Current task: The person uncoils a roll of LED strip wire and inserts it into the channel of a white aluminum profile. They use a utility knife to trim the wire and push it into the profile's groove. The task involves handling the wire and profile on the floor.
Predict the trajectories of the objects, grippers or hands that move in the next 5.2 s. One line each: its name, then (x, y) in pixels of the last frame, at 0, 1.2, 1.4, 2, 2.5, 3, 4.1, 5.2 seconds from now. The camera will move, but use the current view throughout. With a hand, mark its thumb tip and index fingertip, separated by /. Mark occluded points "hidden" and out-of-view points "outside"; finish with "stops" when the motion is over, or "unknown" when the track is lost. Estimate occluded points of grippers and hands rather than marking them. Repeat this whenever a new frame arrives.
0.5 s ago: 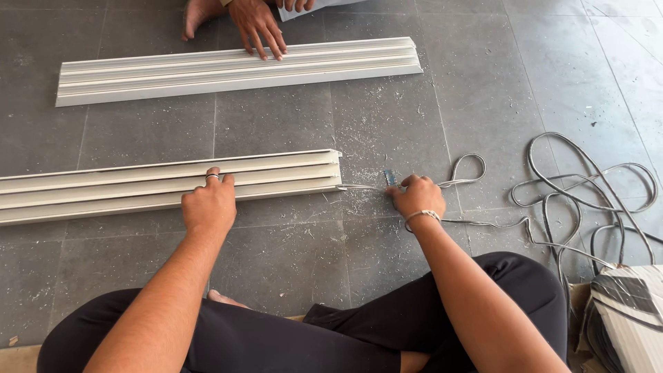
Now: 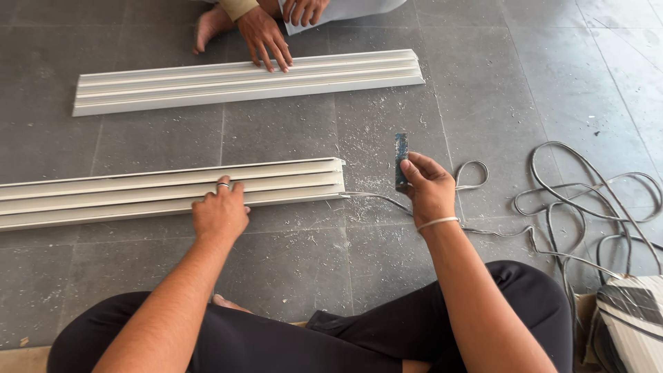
small blue knife blade: (401, 161) (346, 182) (348, 180) (346, 180) (348, 178) (347, 180) (358, 204) (358, 204)
long grey strip wire: (461, 212) (461, 212) (422, 187) (417, 183) (417, 180) (418, 181) (403, 198) (395, 247)
left hand: (247, 213)/(233, 188) (340, 195)/(331, 180) (355, 197)/(349, 194) (353, 195)/(349, 193) (353, 195)/(348, 190) (354, 193)/(349, 190) (233, 162)/(234, 159) (266, 198)/(267, 202)
right hand: (405, 164)/(406, 156) (347, 200)/(350, 187) (348, 201)/(349, 188) (345, 203)/(347, 193) (346, 205)/(346, 192) (344, 204)/(345, 192) (407, 185)/(406, 179) (427, 176)/(425, 168)

